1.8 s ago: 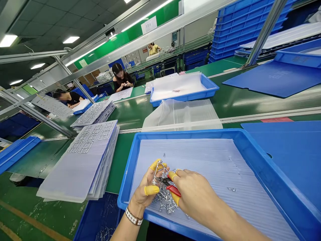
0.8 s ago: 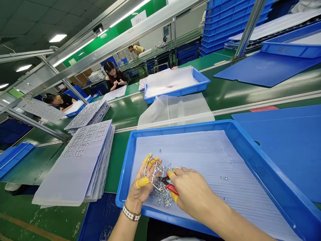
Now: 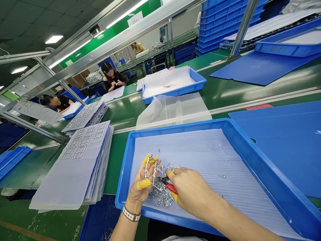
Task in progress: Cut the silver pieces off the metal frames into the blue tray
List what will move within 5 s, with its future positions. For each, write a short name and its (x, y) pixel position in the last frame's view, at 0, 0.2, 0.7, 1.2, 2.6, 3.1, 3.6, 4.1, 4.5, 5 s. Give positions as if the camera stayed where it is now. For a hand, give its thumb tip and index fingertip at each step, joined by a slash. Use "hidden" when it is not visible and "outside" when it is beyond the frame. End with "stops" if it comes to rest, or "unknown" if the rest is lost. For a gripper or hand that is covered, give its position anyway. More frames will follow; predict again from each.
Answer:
red-handled cutting pliers: (169, 183) (170, 185) (171, 175) (170, 175) hidden hidden (181, 171) (179, 164) (187, 165) (180, 174)
silver metal frame: (153, 173) (152, 171) (153, 172) (153, 173) outside hidden hidden hidden hidden hidden
silver metal frame: (78, 151) (78, 151) (78, 151) (78, 151) (78, 151) (79, 149) (76, 149) (160, 172) (167, 169) (159, 175)
left hand: (148, 180)/(150, 156) (146, 178)/(148, 155) (146, 179)/(150, 156) (147, 180)/(151, 157) outside/(61, 239) (68, 152)/(68, 150) (75, 150)/(75, 150) (143, 181)/(153, 181) (153, 192)/(140, 158) (153, 190)/(153, 155)
right hand: (176, 186)/(172, 182) (176, 185)/(175, 183) (175, 176)/(174, 174) (174, 176)/(174, 173) unknown

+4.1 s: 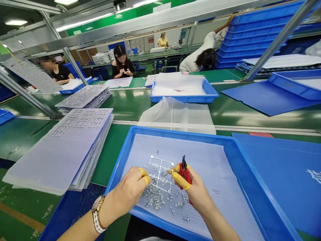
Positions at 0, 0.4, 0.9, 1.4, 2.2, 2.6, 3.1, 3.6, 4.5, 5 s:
red-handled cutting pliers: (185, 172) (194, 175) (182, 182) (169, 189) (167, 187) (166, 188) (171, 180) (170, 179) (174, 185) (172, 184)
silver metal frame: (160, 174) (168, 172) (158, 177) (155, 176) (155, 174) (155, 175) (155, 177) stops
left hand: (143, 181)/(154, 183) (154, 195)/(144, 156) (158, 195)/(159, 156) (159, 197)/(159, 160) (159, 194)/(158, 160) (160, 196)/(159, 161) (159, 198)/(160, 162) (160, 199)/(160, 162) (150, 185)/(158, 161) (154, 187)/(158, 161)
right hand: (171, 171)/(175, 171) (180, 171)/(184, 170) (177, 177)/(174, 178) (167, 190)/(164, 178) (166, 187)/(165, 179) (167, 186)/(167, 184) (172, 179)/(171, 170) (170, 179)/(169, 170) (174, 186)/(174, 176) (173, 186)/(173, 176)

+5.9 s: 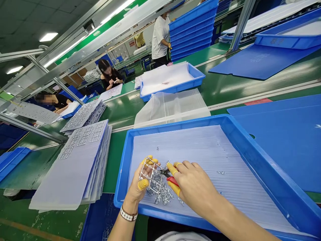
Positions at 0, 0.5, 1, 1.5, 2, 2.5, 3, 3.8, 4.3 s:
red-handled cutting pliers: (171, 177) (166, 185) (166, 184) (165, 183) (176, 169) (168, 170) (164, 181) stops
silver metal frame: (151, 175) (150, 174) (150, 173) (149, 172) (157, 177) (159, 192) (150, 175) stops
left hand: (145, 181)/(150, 157) (144, 179)/(149, 156) (146, 180)/(149, 155) (146, 178)/(148, 156) (170, 199)/(146, 161) (142, 192)/(169, 171) (152, 196)/(152, 161) (155, 197)/(152, 160) (155, 196)/(151, 160)
right hand: (171, 177)/(170, 169) (166, 184)/(164, 176) (166, 184)/(164, 174) (167, 183)/(165, 175) (166, 170)/(169, 168) (168, 175)/(159, 173) (169, 183)/(162, 173) (168, 183)/(164, 178) (170, 185)/(167, 182)

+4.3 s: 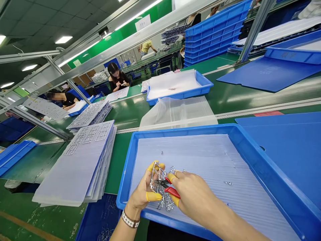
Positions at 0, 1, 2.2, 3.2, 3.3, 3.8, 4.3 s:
red-handled cutting pliers: (169, 187) (169, 176) (172, 180) (171, 179) (172, 180) (169, 186) (168, 186)
left hand: (161, 200)/(158, 163) (160, 201)/(156, 164) (153, 191)/(154, 161) (154, 191)/(154, 161) (154, 190)/(152, 159) stops
right hand: (176, 190)/(173, 187) (174, 179)/(172, 175) (178, 183)/(176, 180) (178, 183)/(176, 179) (178, 183)/(176, 180) (174, 190)/(171, 184) (174, 189)/(171, 185)

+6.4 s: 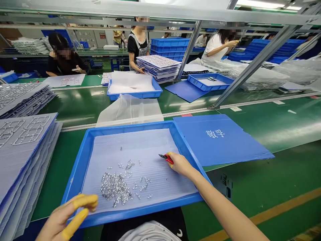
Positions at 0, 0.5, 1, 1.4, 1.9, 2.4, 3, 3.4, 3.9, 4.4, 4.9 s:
red-handled cutting pliers: (168, 158) (154, 154) (144, 158) (143, 163) (142, 171) (143, 169) (141, 164) (140, 164) (140, 165) (140, 166) (138, 174)
small silver piece: hidden (146, 161) (135, 163) (131, 169) (129, 171) (128, 168) (133, 174) (132, 173) (132, 173) (132, 175) (124, 171)
right hand: (170, 161)/(167, 160) (147, 160)/(147, 157) (136, 162)/(137, 159) (137, 168)/(137, 165) (144, 174)/(138, 167) (141, 173)/(138, 168) (132, 171)/(135, 169) (133, 171)/(134, 170) (133, 173)/(134, 168) (133, 172)/(134, 170) (138, 178)/(135, 173)

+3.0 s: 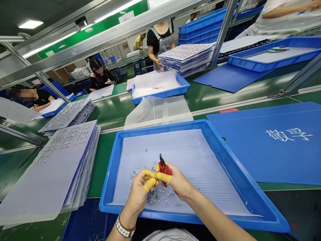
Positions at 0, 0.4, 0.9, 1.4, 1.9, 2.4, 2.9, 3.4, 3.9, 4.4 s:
red-handled cutting pliers: (164, 168) (163, 168) (164, 169) (164, 170) (162, 178) (162, 174) (163, 170) (164, 176) (166, 171) (167, 182)
small silver piece: (156, 177) (156, 176) (155, 176) (156, 178) (148, 173) (146, 170) (152, 173) (154, 177) (156, 178) (154, 176)
left hand: (156, 178)/(154, 178) (156, 177)/(154, 177) (154, 176)/(153, 176) (153, 180)/(155, 181) (147, 172)/(146, 170) (145, 170)/(145, 169) (148, 172)/(148, 171) (154, 176)/(152, 173) (155, 180)/(153, 177) (152, 176)/(152, 175)
right hand: (154, 174)/(158, 173) (155, 174)/(158, 173) (156, 176)/(157, 171) (156, 176)/(157, 174) (163, 182)/(159, 177) (161, 176)/(158, 170) (156, 174)/(156, 171) (158, 179)/(156, 175) (158, 178)/(160, 176) (166, 186)/(166, 187)

